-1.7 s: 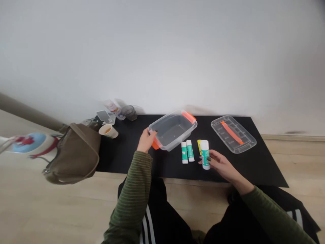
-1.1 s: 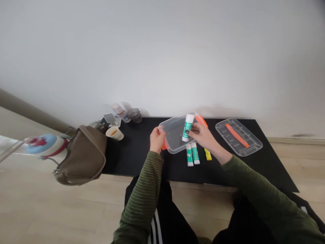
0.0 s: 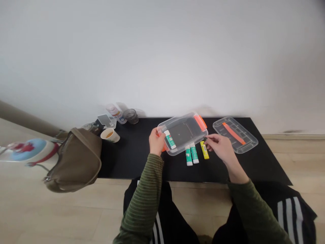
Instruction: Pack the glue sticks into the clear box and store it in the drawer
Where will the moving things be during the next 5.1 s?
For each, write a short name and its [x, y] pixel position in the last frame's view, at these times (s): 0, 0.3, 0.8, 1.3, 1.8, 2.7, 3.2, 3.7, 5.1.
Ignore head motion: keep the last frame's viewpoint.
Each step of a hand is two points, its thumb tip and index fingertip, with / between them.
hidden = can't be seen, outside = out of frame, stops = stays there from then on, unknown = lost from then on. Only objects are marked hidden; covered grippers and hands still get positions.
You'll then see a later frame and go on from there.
yellow glue stick: [205, 150] [204, 149] [211, 147] [178, 135] [174, 138] stops
green and white glue stick: [194, 152] [194, 152] [194, 152] [194, 152] [194, 152] [194, 152] [194, 153] [200, 152] [180, 135]
right hand: [204, 140]/[202, 139] [204, 150]/[206, 150] [210, 149]/[211, 148] [178, 137]/[181, 137] [179, 141]/[178, 140] [197, 151]/[196, 150] [194, 152]/[196, 150] [199, 154]/[201, 152] [183, 137]/[182, 135]

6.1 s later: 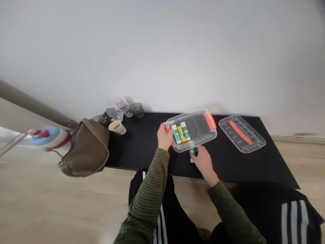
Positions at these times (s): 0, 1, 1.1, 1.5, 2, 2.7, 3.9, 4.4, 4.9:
clear plastic box with orange latches: [191, 131] [192, 132] [193, 132] [203, 139] [207, 143] [208, 142] [209, 141] [211, 141] [211, 143]
clear lid with orange handle: [242, 134] [242, 134] [242, 134] [242, 134] [242, 134] [242, 132] [234, 130] [212, 138] [212, 140]
green and white glue stick: [192, 152] [224, 141] [214, 134] [203, 139] [208, 144] [224, 146] stops
left hand: [171, 131]/[171, 125] [173, 131]/[173, 125] [173, 132]/[174, 125] [181, 135]/[183, 129] [185, 137]/[188, 130] [185, 135]/[187, 127] [188, 131]/[187, 128] [188, 127]/[189, 129] [191, 129]/[190, 129]
right hand: [193, 152]/[195, 150] [219, 144]/[222, 140] [211, 139]/[214, 135] [201, 140]/[205, 140] [206, 138]/[207, 134] [239, 147]/[240, 148] [258, 126]/[255, 123] [225, 123]/[223, 119] [221, 126]/[220, 123]

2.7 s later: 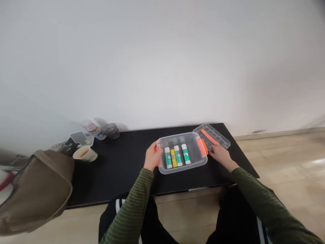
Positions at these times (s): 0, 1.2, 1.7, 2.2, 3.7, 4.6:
clear lid with orange handle: [211, 138] [202, 138] [186, 148] [186, 150] stops
left hand: [161, 150]/[162, 142] [163, 145]/[163, 143] [161, 142]/[164, 143] [165, 143]/[165, 143] unknown
right hand: [211, 152]/[212, 153] [216, 132]/[216, 130] [194, 133]/[192, 130] [192, 136]/[192, 133] [200, 144]/[203, 135] [200, 144]/[203, 135]

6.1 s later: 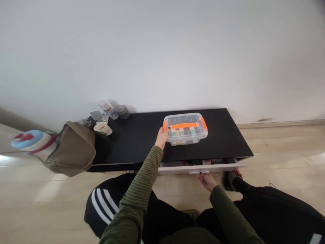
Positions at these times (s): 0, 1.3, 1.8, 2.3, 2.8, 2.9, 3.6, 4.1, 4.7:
clear plastic box with orange latches: [185, 132] [189, 176] [185, 184] [182, 178] [181, 178] [181, 178] [181, 178] hidden hidden
clear lid with orange handle: [185, 125] [189, 169] [185, 180] [182, 175] [181, 176] [181, 176] [181, 176] hidden hidden
white drawer: [198, 167] [206, 199] [206, 199] [206, 199] [206, 199] [206, 199] [201, 177] [196, 163] [197, 162]
left hand: [171, 127]/[169, 127] [165, 171]/[164, 161] [169, 179]/[167, 174] [171, 179]/[168, 170] [187, 207]/[190, 216] [188, 208]/[190, 217] [185, 180]/[186, 185] [184, 169]/[186, 166] [192, 199]/[189, 200]
right hand: [198, 174]/[200, 172] [211, 175]/[207, 178] [200, 177]/[200, 175] [194, 172]/[194, 168] [199, 192]/[199, 198] [198, 200]/[200, 207] [193, 176]/[196, 185] [193, 169]/[190, 167] [196, 198]/[194, 200]

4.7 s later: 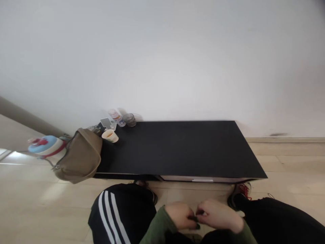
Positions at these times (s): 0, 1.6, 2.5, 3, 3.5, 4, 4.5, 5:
clear plastic box with orange latches: hidden hidden [183, 196] [208, 206] [210, 173] [196, 156] [193, 145] [193, 148]
clear lid with orange handle: hidden hidden [183, 193] [206, 200] [210, 169] [196, 152] [194, 141] [193, 145]
white drawer: [202, 180] [203, 179] [210, 225] [209, 221] [201, 190] [201, 179] stops
left hand: [196, 225]/[192, 225] [182, 180]/[181, 167] [193, 238]/[195, 215] [199, 241]/[204, 236] [183, 180]/[186, 181] [176, 148]/[174, 150] [174, 135]/[173, 142] [171, 136]/[173, 143]
right hand: [200, 224]/[198, 226] [199, 179]/[202, 182] [200, 190]/[203, 191] [215, 197]/[223, 201] [236, 167]/[237, 168] [216, 148]/[216, 154] [214, 139]/[213, 146] [210, 135]/[207, 133]

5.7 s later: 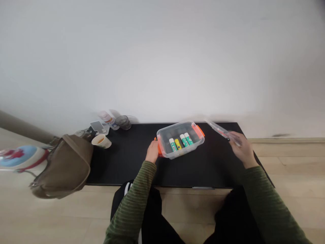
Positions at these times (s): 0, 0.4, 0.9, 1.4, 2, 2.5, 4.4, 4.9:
clear plastic box with orange latches: [180, 140] [179, 139] [177, 138] [174, 140] [170, 140] [170, 140] [171, 145] [168, 142]
clear lid with orange handle: [222, 133] [218, 137] stops
green and white glue stick: [173, 145] [173, 145] [173, 145] [173, 145] [173, 145] [173, 145] hidden [183, 158]
yellow glue stick: [178, 144] [178, 144] [178, 144] [178, 144] [178, 144] [178, 144] hidden [182, 150]
green and white glue stick: [184, 141] [184, 141] [184, 141] [189, 154] [195, 170] [200, 163] hidden hidden
green and white glue stick: [189, 139] [189, 139] [189, 139] [192, 151] [196, 164] [201, 157] hidden hidden
pair of white glue stick caps: hidden hidden hidden hidden [189, 163] [179, 158] hidden hidden
left hand: [159, 141]/[162, 144] [173, 149]/[172, 147] [179, 153]/[174, 154] [175, 154]/[169, 156] [190, 163]/[188, 157] [183, 159]/[181, 156] [188, 170]/[190, 161] [175, 159]/[178, 152]
right hand: [230, 140]/[230, 133] [228, 154]/[224, 153] [194, 136]/[192, 134] unknown

